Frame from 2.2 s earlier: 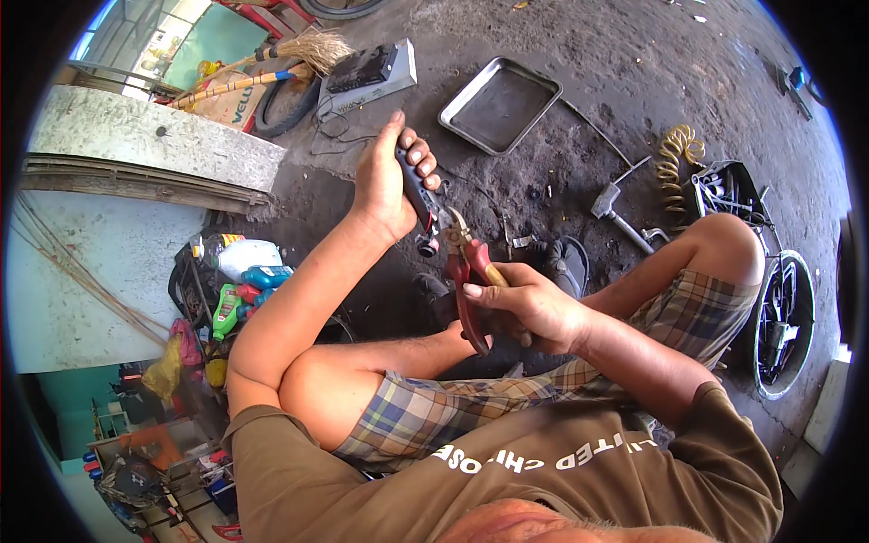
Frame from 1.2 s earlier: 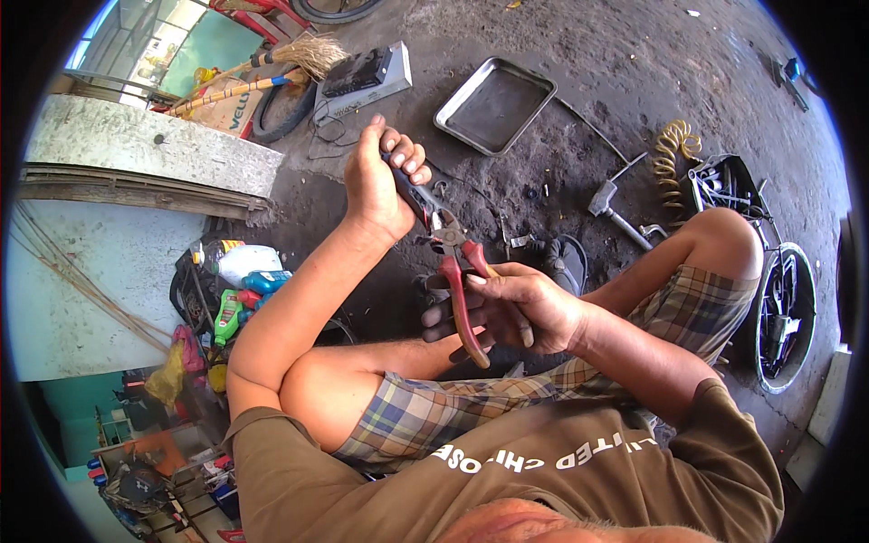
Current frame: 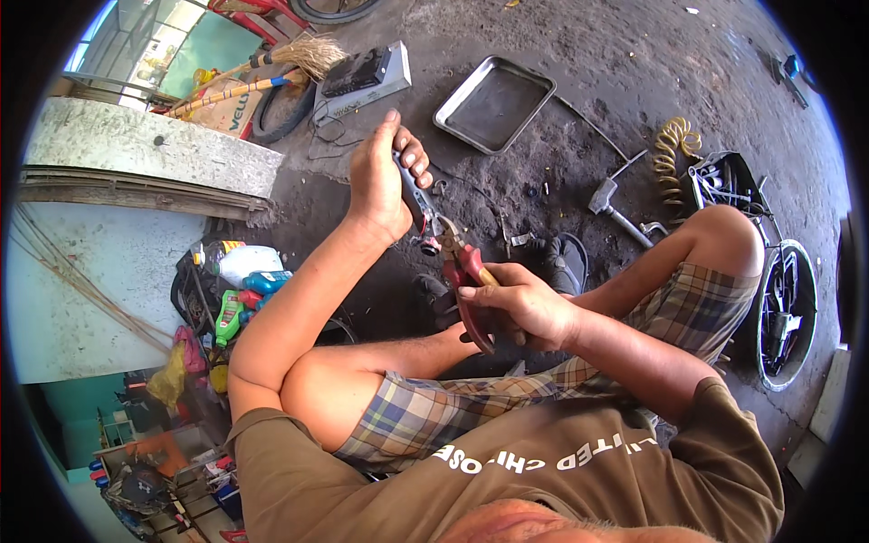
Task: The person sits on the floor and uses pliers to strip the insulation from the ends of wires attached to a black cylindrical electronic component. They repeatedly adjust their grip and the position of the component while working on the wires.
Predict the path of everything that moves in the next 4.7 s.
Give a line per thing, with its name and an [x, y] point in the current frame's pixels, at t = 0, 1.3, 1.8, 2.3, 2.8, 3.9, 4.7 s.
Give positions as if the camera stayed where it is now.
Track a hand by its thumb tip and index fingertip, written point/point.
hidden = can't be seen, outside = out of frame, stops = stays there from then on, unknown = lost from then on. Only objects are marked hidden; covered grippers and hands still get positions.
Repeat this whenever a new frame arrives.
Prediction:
red-handled cutting pliers: [466, 274] [470, 279] [470, 274] [473, 277] [474, 279] [477, 283] [481, 295]
black cylindrical component with wires: [414, 200] [438, 212] [434, 209] [439, 219] [438, 217] [447, 228] [461, 244]
left hand: [394, 110]/[397, 148] [432, 130]/[427, 164] [430, 125]/[425, 160] [442, 131]/[438, 167] [437, 140]/[431, 171] [447, 153]/[441, 184] [480, 164]/[464, 200]
right hand: [464, 291]/[452, 288] [460, 286]/[457, 293] [455, 272]/[461, 290] [461, 277]/[474, 301] [460, 283]/[473, 302] [455, 286]/[471, 308] [449, 306]/[469, 317]

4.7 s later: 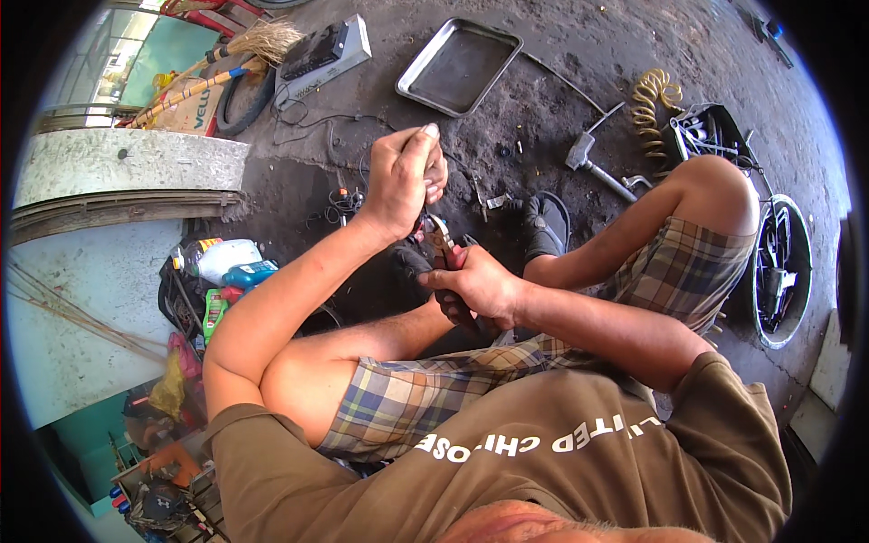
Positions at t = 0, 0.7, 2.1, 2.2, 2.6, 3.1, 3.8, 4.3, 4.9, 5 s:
red-handled cutting pliers: [454, 266] [457, 263] [431, 271] [431, 271] [426, 273] [432, 265] [429, 270] [431, 267] [441, 266] [441, 266]
black cylindrical component with wires: [422, 214] [408, 207] [367, 184] [367, 185] [377, 192] [379, 192] [382, 192] [384, 192] [393, 196] [393, 196]
left hand: [435, 126]/[421, 166] [441, 126]/[418, 166] [396, 111]/[418, 145] [400, 114]/[418, 152] [420, 127]/[430, 166] [428, 131]/[434, 166] [431, 134]/[436, 168] [432, 130]/[435, 161] [440, 137]/[437, 167] [441, 137]/[438, 167]
right hand: [420, 280]/[443, 290] [426, 286]/[451, 291] [429, 292]/[428, 289] [429, 294]/[428, 290] [430, 299]/[427, 295] [437, 295]/[435, 290] [438, 295]/[430, 289] [433, 288]/[427, 286] stops

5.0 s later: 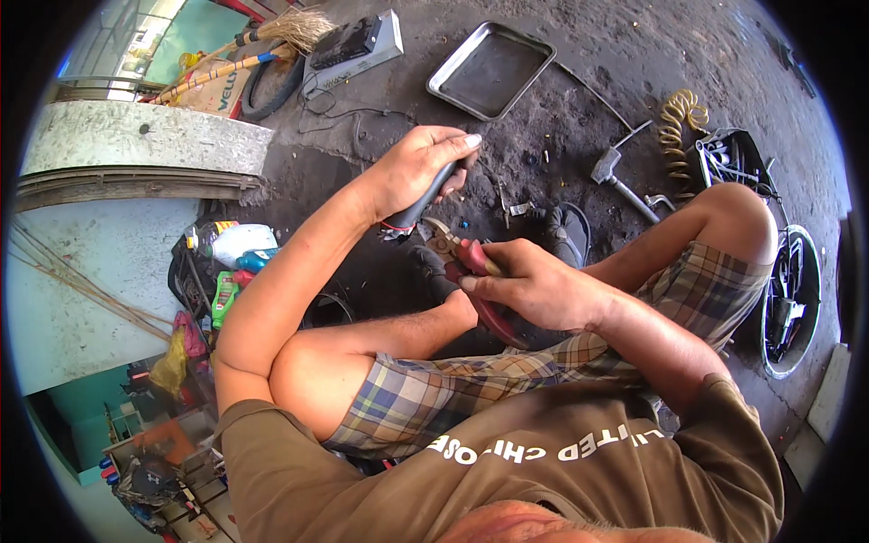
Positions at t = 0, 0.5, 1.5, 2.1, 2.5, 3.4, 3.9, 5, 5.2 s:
red-handled cutting pliers: [468, 269] [467, 273] [475, 277] [475, 250] [473, 233] [500, 231] [488, 225] stops
black cylindrical component with wires: [425, 194] [428, 193] [429, 171] [419, 172] [415, 171] [402, 165] [425, 178] stops
left hand: [479, 140]/[473, 170] [478, 131]/[473, 165] [441, 90]/[445, 135] [415, 94]/[422, 126] [401, 88]/[409, 124] [380, 81]/[396, 117] [401, 110]/[426, 123] [396, 99]/[425, 106] [405, 102]/[434, 110]
right hand: [463, 287]/[462, 288] [451, 300]/[459, 306] [498, 267]/[479, 312] [463, 255]/[459, 253] [472, 238]/[473, 218] [475, 230]/[477, 233] [453, 242]/[459, 238] [466, 245]/[477, 245] [466, 245]/[479, 246]

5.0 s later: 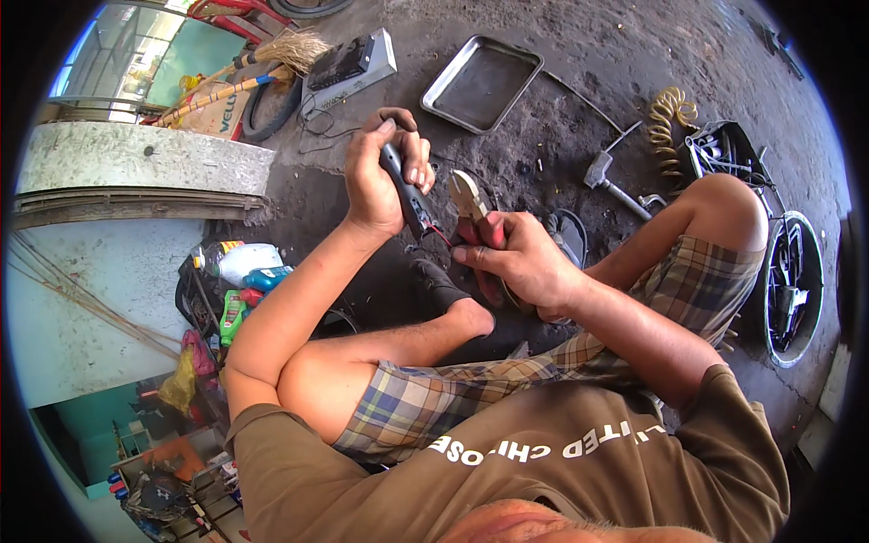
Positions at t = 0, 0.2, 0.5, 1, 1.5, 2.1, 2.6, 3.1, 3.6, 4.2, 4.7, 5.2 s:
red-handled cutting pliers: [485, 235] [484, 238] [488, 230] [489, 235] [487, 237] [493, 231] [484, 238] [471, 268] stops
black cylindrical component with wires: [406, 190] [412, 191] [411, 189] [412, 191] [412, 191] [404, 187] [389, 180] [401, 186] [407, 189] [415, 189] [435, 196] [421, 196]
left hand: [386, 120]/[413, 125] [394, 122]/[422, 128] [392, 122]/[419, 126] [394, 125]/[421, 128] [392, 127]/[415, 127] [381, 123]/[408, 123] [360, 116]/[390, 113] [377, 115]/[404, 118] [385, 120]/[415, 128] [399, 120]/[429, 126] [432, 128]/[453, 137] [405, 134]/[434, 142]
right hand: [459, 253]/[471, 254] [460, 254]/[473, 255] [462, 252]/[469, 249] [464, 256]/[475, 247] [464, 255]/[474, 247] [467, 245]/[479, 245] [464, 246]/[456, 251] [456, 286]/[468, 273] [457, 288]/[470, 276] [452, 286]/[468, 294] [462, 283]/[483, 287] [467, 282]/[480, 258]

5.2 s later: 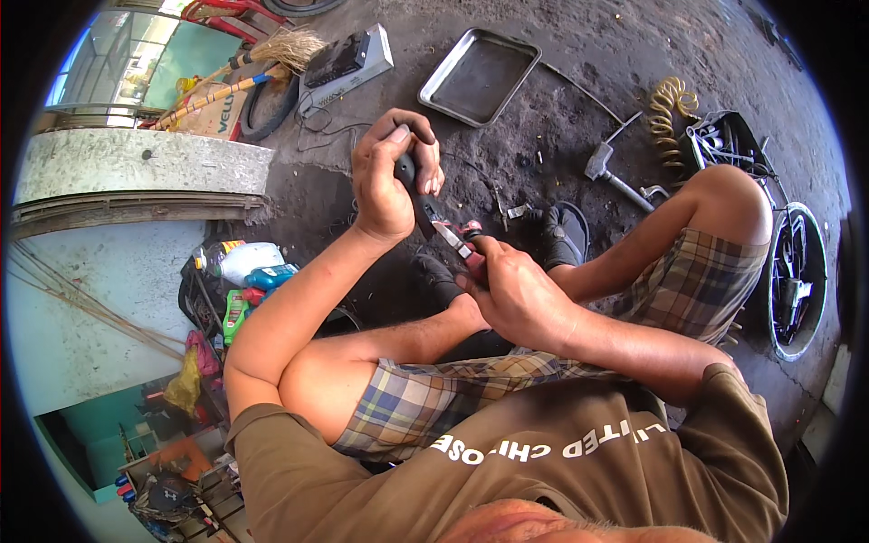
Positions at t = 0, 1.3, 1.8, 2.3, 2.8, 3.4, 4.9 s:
red-handled cutting pliers: [475, 266] [463, 231] [438, 223] [435, 224] [438, 220] [437, 218] [464, 206]
black cylindrical component with wires: [415, 193] [399, 178] [371, 180] [369, 180] [383, 175] [394, 182] [438, 168]
left hand: [398, 130]/[427, 138] [371, 121]/[398, 126] [335, 127]/[357, 134] [333, 128]/[353, 137] [355, 110]/[360, 155] [373, 122]/[373, 163] [415, 102]/[418, 138]
right hand: [465, 279]/[478, 254] [466, 251]/[477, 221] [442, 242]/[453, 218] [442, 242]/[446, 213] [449, 238]/[447, 196] [457, 236]/[452, 186] [470, 227]/[471, 181]

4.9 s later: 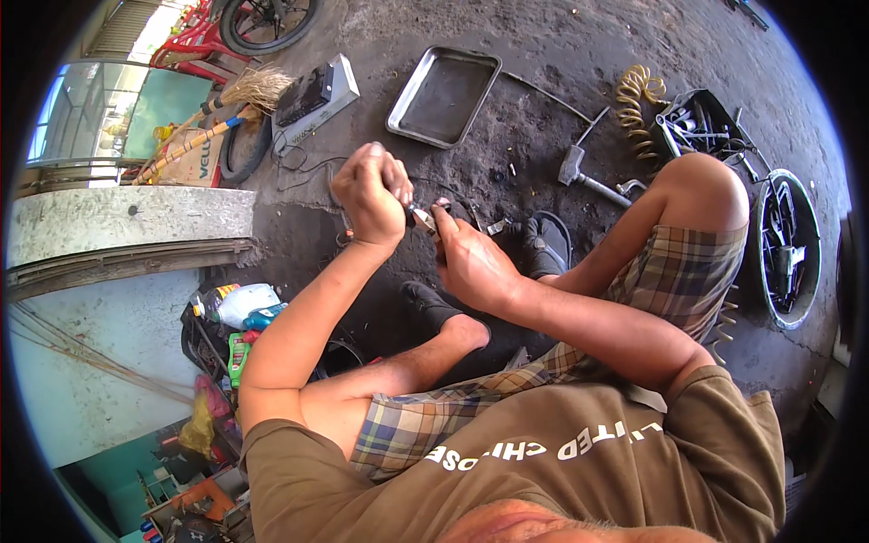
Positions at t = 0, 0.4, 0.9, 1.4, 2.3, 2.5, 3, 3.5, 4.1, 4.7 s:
red-handled cutting pliers: [437, 235] [435, 240] [424, 261] [437, 261] [436, 278] [443, 261] [412, 295] [411, 261] [413, 263] [419, 266]
black cylindrical component with wires: [403, 206] [402, 204] [356, 213] [342, 206] [320, 195] [313, 198] [319, 202] [332, 204] [338, 206] [355, 207]
left hand: [372, 145]/[380, 180] [384, 153]/[385, 191] [322, 143]/[334, 183] [397, 164]/[396, 203] [263, 144]/[278, 172] [259, 148]/[275, 179] [274, 142]/[288, 177] [305, 131]/[313, 167] [316, 129]/[327, 169] [331, 130]/[342, 167]
right hand: [446, 255]/[442, 209] [433, 255]/[434, 239] [421, 274]/[412, 240] [425, 274]/[434, 270] [419, 297]/[431, 290] [430, 245]/[423, 279] [399, 318]/[421, 303] [405, 297]/[411, 285] [409, 288]/[428, 285] [411, 288]/[441, 285]

